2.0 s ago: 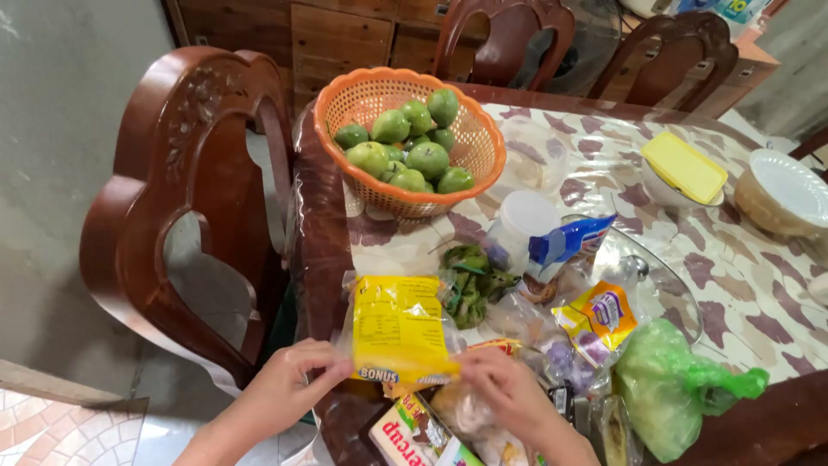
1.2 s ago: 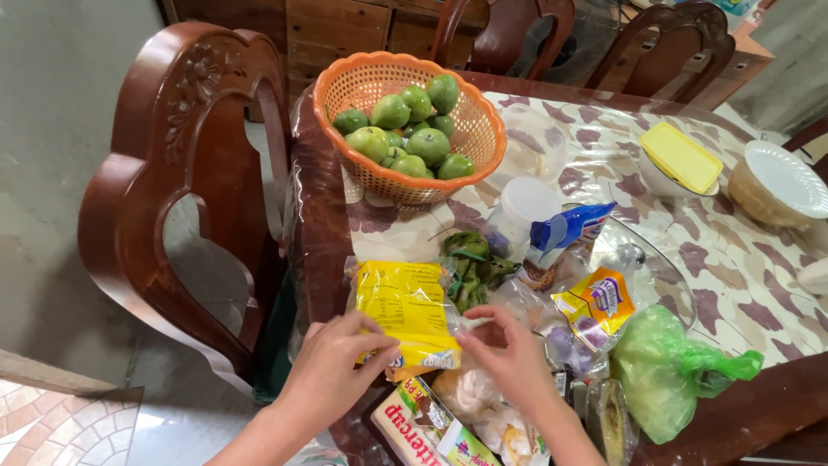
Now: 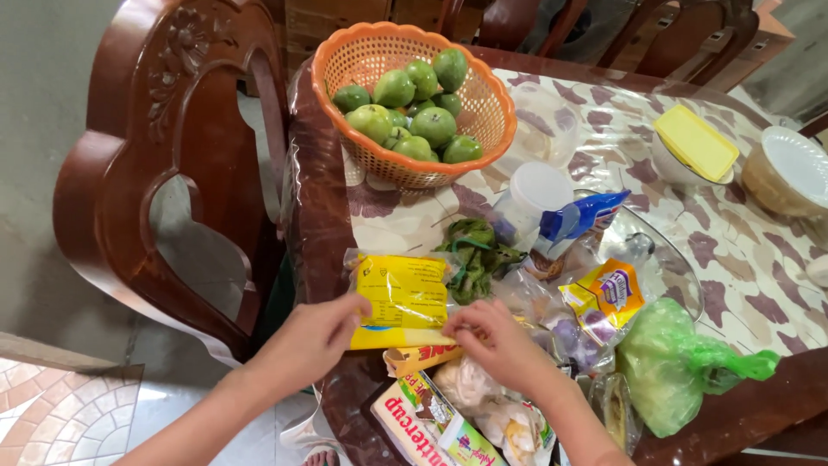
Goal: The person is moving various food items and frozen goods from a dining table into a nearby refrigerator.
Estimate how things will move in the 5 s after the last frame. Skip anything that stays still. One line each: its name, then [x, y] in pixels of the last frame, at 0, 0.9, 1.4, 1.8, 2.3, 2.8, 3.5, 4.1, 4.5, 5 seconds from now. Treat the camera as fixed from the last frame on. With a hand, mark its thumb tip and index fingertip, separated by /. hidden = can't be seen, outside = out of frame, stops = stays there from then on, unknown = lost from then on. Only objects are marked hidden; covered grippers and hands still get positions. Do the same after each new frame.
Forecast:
yellow bag of mixed vegetables: [401, 300] [401, 290] [405, 279] [407, 278] [404, 279] [405, 282] [412, 297] [424, 300] [409, 307] outside
left hand: [356, 325]/[363, 311] [369, 300]/[367, 308] [387, 308]/[395, 271] [376, 295]/[393, 282] [374, 283]/[389, 273] [379, 285]/[385, 275] [392, 285]/[387, 280] [417, 332]/[419, 273] [402, 354]/[403, 282] outside
right hand: [458, 338]/[452, 336] [431, 336]/[428, 298] [437, 302]/[422, 263] [451, 302]/[421, 264] [439, 294]/[417, 274] [445, 293]/[422, 266] [444, 289]/[444, 298] [439, 285]/[439, 277] [410, 365]/[413, 297] outside

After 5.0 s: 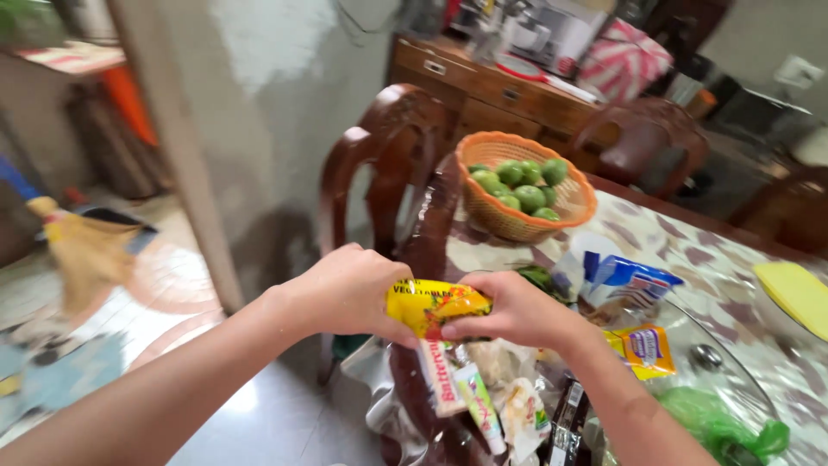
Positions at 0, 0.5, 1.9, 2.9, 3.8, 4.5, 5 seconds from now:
yellow bag of mixed vegetables: [436, 308] [234, 456] hidden hidden hidden hidden hidden
left hand: [411, 351]/[393, 295] outside unknown
right hand: [448, 337]/[447, 315] outside/[256, 464] unknown

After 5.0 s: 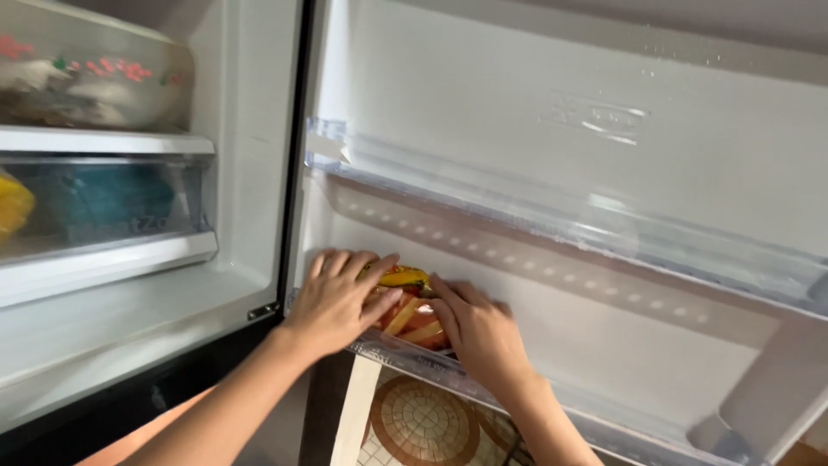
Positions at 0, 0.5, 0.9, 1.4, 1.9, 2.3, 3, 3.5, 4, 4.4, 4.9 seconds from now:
bag of frozen french fries: [411, 324] [431, 332] [478, 366] [478, 366] hidden hidden hidden hidden hidden hidden hidden
left hand: [399, 295]/[394, 254] [437, 328]/[437, 262] [510, 364]/[500, 275] outside unknown
right hand: [436, 305]/[437, 278] [453, 324]/[466, 282] [542, 365]/[558, 316] outside unknown

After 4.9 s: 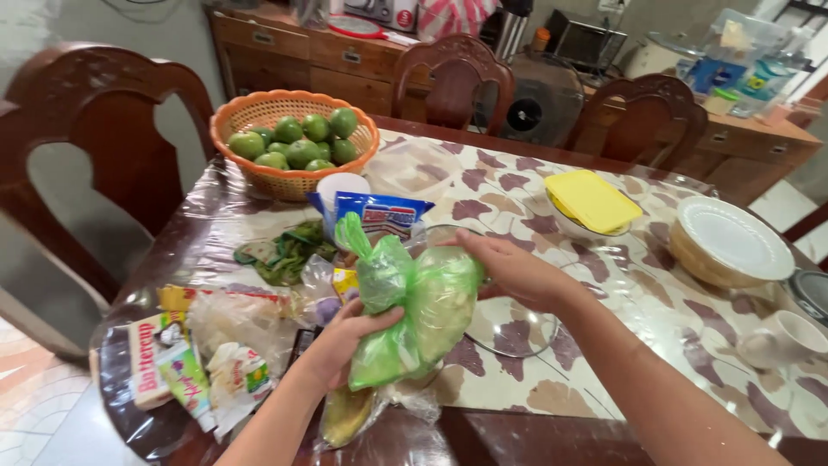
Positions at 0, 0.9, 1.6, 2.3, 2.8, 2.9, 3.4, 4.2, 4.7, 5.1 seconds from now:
knotted green plastic bag of food: [411, 315] [369, 303] [238, 254] [170, 227] [145, 218] [140, 216] [152, 214] [171, 228] [169, 203] [199, 214]
dark green cloth rag: [287, 251] [287, 251] [294, 250] [301, 248] [272, 188] [275, 178] [266, 260] [254, 240] [225, 255] [230, 258]
left hand: [395, 310]/[401, 298] [346, 263]/[380, 278] [221, 232]/[248, 237] [159, 228]/[185, 229] [139, 189]/[160, 203] [137, 186]/[156, 199] [145, 188]/[161, 202] [185, 225]/[194, 221] [156, 187]/[167, 193] [183, 185]/[207, 203]
right hand: [460, 235]/[436, 250] [404, 222]/[403, 256] [303, 144]/[298, 190] [285, 254]/[281, 237] [297, 123]/[277, 138] [320, 107]/[288, 113] [281, 245]/[265, 246] [263, 186]/[235, 195] [233, 226]/[203, 227] [248, 207]/[207, 196]

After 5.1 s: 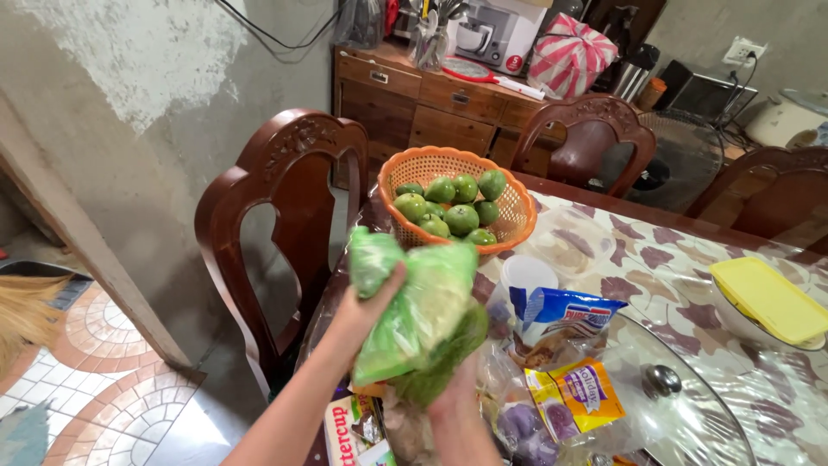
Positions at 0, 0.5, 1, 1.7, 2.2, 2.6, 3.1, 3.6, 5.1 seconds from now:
knotted green plastic bag of food: [414, 306] [413, 310] [404, 288] [414, 337] [416, 320] [388, 267] [334, 278] [224, 384] hidden
dark green cloth rag: [448, 360] [445, 351] [448, 295] [462, 347] [455, 323] [418, 344] [452, 338] stops
left hand: [401, 273]/[398, 280] [411, 278]/[417, 287] [404, 291]/[392, 250] [428, 312]/[411, 265] [430, 295]/[427, 283] [356, 226]/[362, 233] [302, 231]/[311, 251] [219, 370]/[157, 281] unknown
right hand: [461, 300]/[416, 283] [455, 277]/[429, 270] [441, 281]/[448, 275] [448, 292]/[423, 282] [452, 274]/[435, 270] [437, 285]/[421, 287] [390, 312]/[405, 288] [265, 402]/[248, 330] unknown

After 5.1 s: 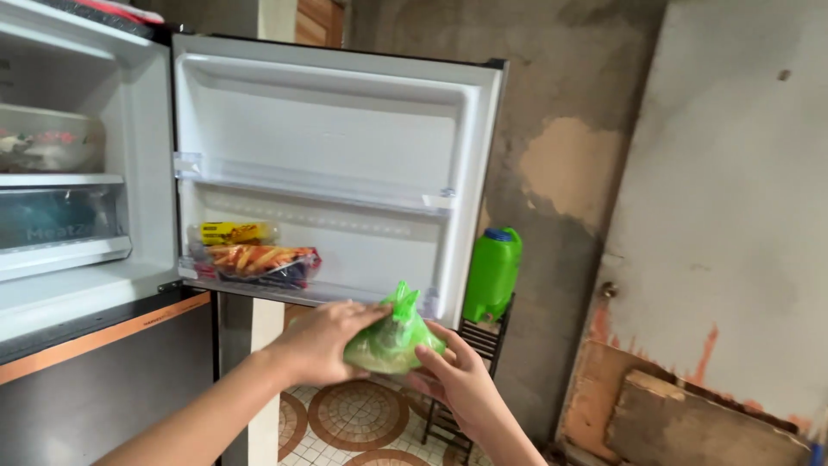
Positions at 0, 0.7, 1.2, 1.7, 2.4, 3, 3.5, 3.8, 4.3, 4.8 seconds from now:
knotted green plastic bag of food: [393, 339] [363, 256] [371, 273] [371, 277] [356, 286] hidden hidden hidden hidden hidden
left hand: [363, 386]/[396, 307] [342, 282]/[358, 241] [357, 285]/[379, 263] [398, 316]/[390, 258] [471, 285]/[461, 273] outside unknown
right hand: [421, 350]/[425, 326] [385, 267]/[391, 253] [404, 283]/[399, 277] [403, 309]/[409, 301] [506, 294]/[490, 301] outside unknown

